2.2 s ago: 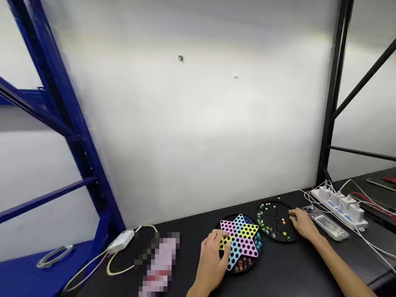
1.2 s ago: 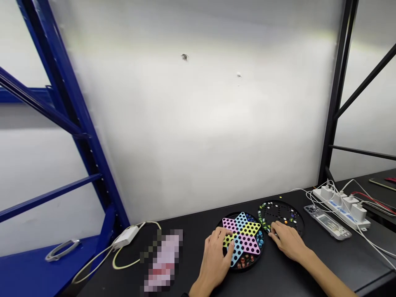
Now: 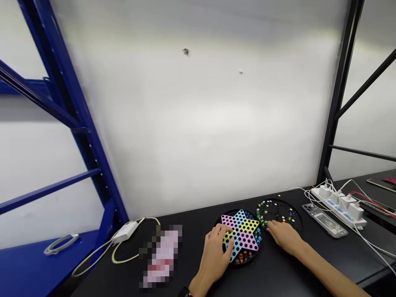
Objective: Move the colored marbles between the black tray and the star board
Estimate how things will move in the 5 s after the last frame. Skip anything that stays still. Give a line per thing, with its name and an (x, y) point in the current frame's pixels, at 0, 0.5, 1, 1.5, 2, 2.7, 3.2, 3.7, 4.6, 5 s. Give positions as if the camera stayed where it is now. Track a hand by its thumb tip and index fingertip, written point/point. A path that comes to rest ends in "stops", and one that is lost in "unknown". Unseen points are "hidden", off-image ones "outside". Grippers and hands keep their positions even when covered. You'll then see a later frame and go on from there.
handful of light blue marbles: hidden hidden hidden hidden hidden (278, 202) hidden hidden (223, 252) (223, 252)
left hand: (231, 237)/(233, 235) (231, 238)/(234, 235) (231, 239)/(234, 236) (230, 239)/(233, 236) (230, 238)/(232, 235) (227, 236)/(230, 232) (204, 233)/(211, 231) (208, 238)/(217, 238) (214, 235)/(220, 239) (215, 235)/(221, 240)
right hand: (269, 229)/(270, 232) (271, 197)/(274, 208) (267, 202)/(266, 208) (259, 209)/(260, 210) (268, 203)/(268, 204) (275, 188)/(274, 197) (216, 236)/(219, 243) (212, 243)/(208, 237) (265, 224)/(260, 219) (266, 226)/(263, 222)

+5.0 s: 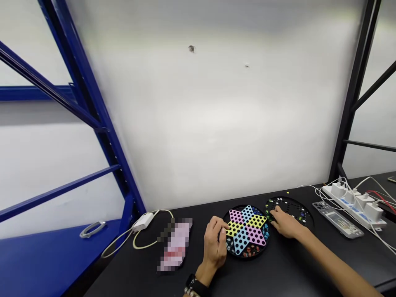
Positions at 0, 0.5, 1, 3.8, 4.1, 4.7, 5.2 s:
right hand: (273, 222)/(270, 217) (279, 223)/(276, 219) (278, 224)/(274, 225) (299, 215)/(300, 215) (299, 209)/(300, 212) (282, 198)/(284, 202) (264, 205)/(268, 207)

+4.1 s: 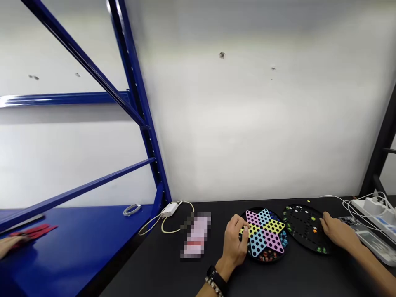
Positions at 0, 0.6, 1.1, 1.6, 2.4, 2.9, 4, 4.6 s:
handful of yellow marbles: hidden hidden hidden (289, 202) hidden hidden (257, 212) (257, 212)
right hand: (321, 219)/(323, 223) (302, 205)/(304, 210) (281, 210)/(286, 212) (286, 189)/(283, 196) (250, 213)/(249, 211) (252, 225)/(255, 209) (297, 214)/(293, 204) (287, 226)/(285, 230)

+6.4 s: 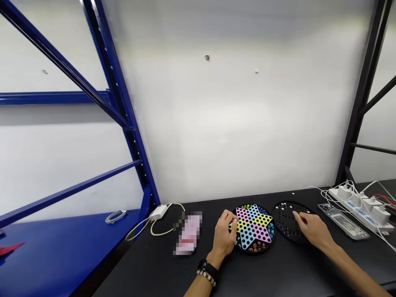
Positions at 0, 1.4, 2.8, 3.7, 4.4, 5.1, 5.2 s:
round black tray lid with printed game face: (298, 223) (298, 223) (298, 223) (298, 223) (291, 207) (251, 227) (252, 227)
left hand: (235, 219)/(239, 224) (235, 217)/(239, 222) (222, 218)/(229, 222) (226, 222)/(231, 218) (231, 220)/(234, 214) (236, 226)/(234, 213) (234, 223)/(235, 212)
right hand: (293, 215)/(303, 231) (313, 195)/(318, 204) unknown

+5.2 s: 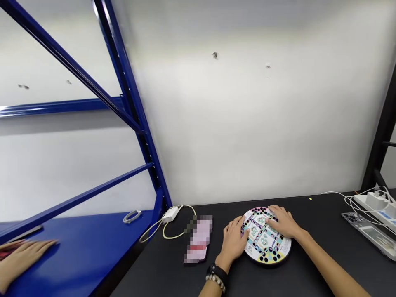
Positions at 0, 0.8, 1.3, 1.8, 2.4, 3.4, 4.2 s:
round black tray lid with printed game face: (266, 234) (265, 229) (265, 229) (278, 226) (313, 219) stops
left hand: (247, 228)/(247, 216) (254, 228)/(248, 212) (253, 229)/(247, 212) (247, 218)/(246, 204) (245, 218)/(247, 211) (246, 218)/(249, 214) (242, 218)/(246, 216)
right hand: (268, 218)/(267, 209) (272, 218)/(271, 209) (272, 217)/(272, 208) (292, 202)/(291, 199) (294, 223)/(290, 220) (271, 211)/(273, 215) (292, 199)/(292, 208)

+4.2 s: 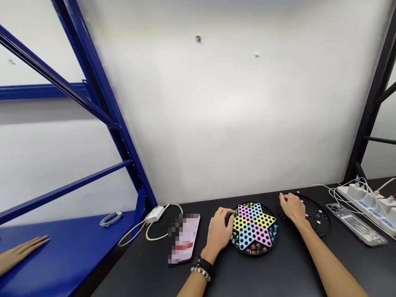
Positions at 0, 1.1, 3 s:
left hand: (230, 216)/(234, 214) (237, 211)/(236, 212) (250, 207)/(253, 208)
right hand: (280, 194)/(281, 203) (267, 205)/(269, 208) unknown

